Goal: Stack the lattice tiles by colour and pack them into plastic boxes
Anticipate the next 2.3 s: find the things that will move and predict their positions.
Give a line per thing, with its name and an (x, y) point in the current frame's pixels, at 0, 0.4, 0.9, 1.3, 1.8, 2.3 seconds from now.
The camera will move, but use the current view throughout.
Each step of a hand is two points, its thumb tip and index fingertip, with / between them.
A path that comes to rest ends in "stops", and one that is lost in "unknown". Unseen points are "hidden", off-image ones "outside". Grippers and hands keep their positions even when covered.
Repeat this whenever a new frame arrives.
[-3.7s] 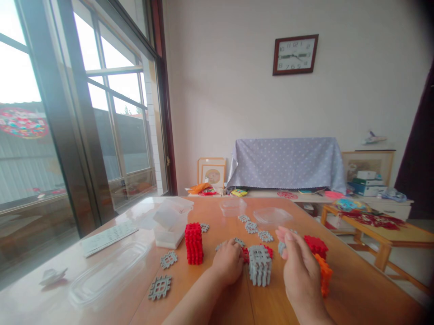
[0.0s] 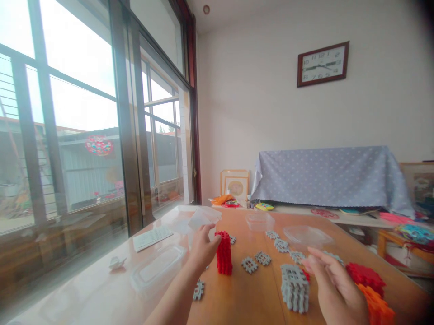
red lattice tile: (305, 274) (305, 274) (305, 274) (300, 259) (294, 243) (291, 238)
left hand: (219, 236)/(217, 226) (267, 248)/(270, 245) (294, 269)/(301, 266) unknown
right hand: (312, 258)/(309, 251) (335, 252)/(326, 250) (346, 253)/(337, 250) (344, 250)/(339, 250) (342, 249)/(334, 250) (309, 251)/(308, 244)

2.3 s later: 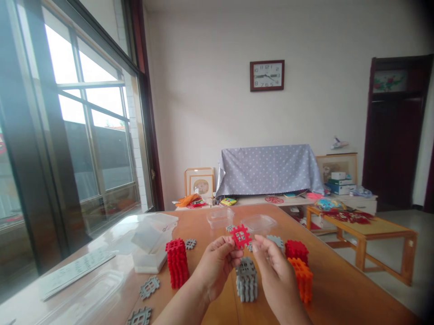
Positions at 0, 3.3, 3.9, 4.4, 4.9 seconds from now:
red lattice tile: (241, 237) (178, 245) stops
left hand: (236, 242)/(235, 244) (149, 240)/(165, 237) unknown
right hand: (254, 248)/(255, 239) (178, 241)/(176, 242) (184, 243)/(172, 247) (191, 247)/(186, 247) (210, 266)/(206, 263)

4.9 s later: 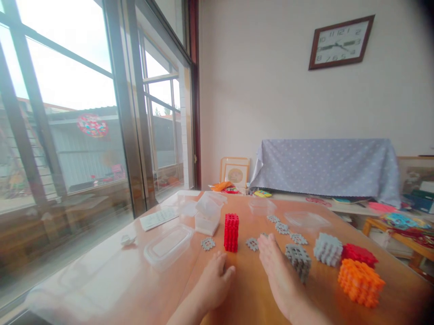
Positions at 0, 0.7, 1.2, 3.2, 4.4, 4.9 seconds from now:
grey lattice tile: (207, 243) (207, 243) (270, 263) hidden hidden hidden
grey lattice tile: hidden (242, 221) (242, 221) (248, 227) (253, 235) (253, 235)
grey lattice tile: (282, 227) (282, 227) (282, 227) (282, 227) (282, 227) (267, 237)
grey lattice tile: (298, 238) (298, 238) (298, 238) (298, 238) (298, 238) (277, 241)
left hand: (232, 265)/(231, 258) (242, 285)/(240, 274) (273, 272)/(272, 264) (274, 270)/(271, 258) (273, 262)/(268, 255) (273, 266)/(268, 260)
right hand: (273, 236)/(261, 235) (317, 238)/(295, 229) (356, 232)/(327, 225) (251, 231)/(247, 231) (262, 206)/(262, 204) (259, 227)/(259, 226)

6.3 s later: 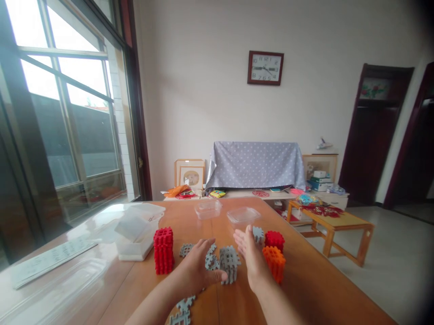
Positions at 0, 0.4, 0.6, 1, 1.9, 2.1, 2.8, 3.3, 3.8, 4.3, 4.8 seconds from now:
right hand: (250, 227)/(235, 230) (249, 232)/(232, 238) (249, 233)/(232, 239) (249, 229)/(231, 233) (246, 231)/(233, 231) (247, 231)/(233, 233) (243, 235)/(229, 234) (241, 234)/(228, 235) (244, 232)/(230, 235) (250, 232)/(232, 236) (247, 233)/(230, 233)

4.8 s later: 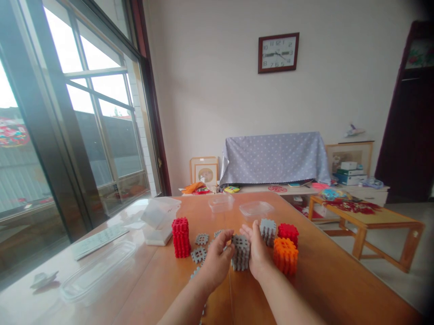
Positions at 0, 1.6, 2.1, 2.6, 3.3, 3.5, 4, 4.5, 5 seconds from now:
grey lattice tile: outside outside outside outside outside outside outside (201, 294) (207, 277)
stack of dark grey lattice tiles: (240, 253) (240, 252) (238, 252) (238, 251) (230, 260) stops
left hand: (235, 245)/(235, 234) (220, 232)/(233, 230) (224, 233)/(244, 234) (225, 234)/(243, 234) (199, 252)/(203, 256) (192, 266)/(194, 267) (192, 276)/(194, 275) (189, 278)/(191, 280) (196, 273)/(199, 277)

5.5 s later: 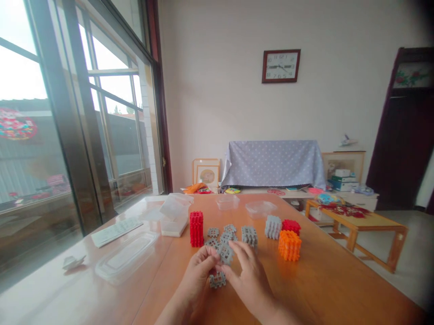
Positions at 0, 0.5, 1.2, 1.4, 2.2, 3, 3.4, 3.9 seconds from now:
grey lattice tile: (225, 253) (251, 227) stops
grey lattice tile: (217, 279) (217, 279) (217, 273) (217, 276) (221, 265) (228, 262) (223, 263) (225, 270)
left hand: (219, 256)/(217, 260) (221, 262)/(219, 265) (219, 280)/(218, 266) (217, 287)/(218, 270) (224, 271)/(223, 264) (222, 253)/(222, 260) (220, 262)/(217, 252) (223, 267)/(220, 255)
right hand: (227, 266)/(229, 244) (255, 234)/(251, 222) (258, 229)/(254, 222) (245, 245)/(243, 251) (232, 265)/(230, 268) (239, 265)/(236, 261) (237, 271)/(232, 257) (235, 280)/(229, 257)

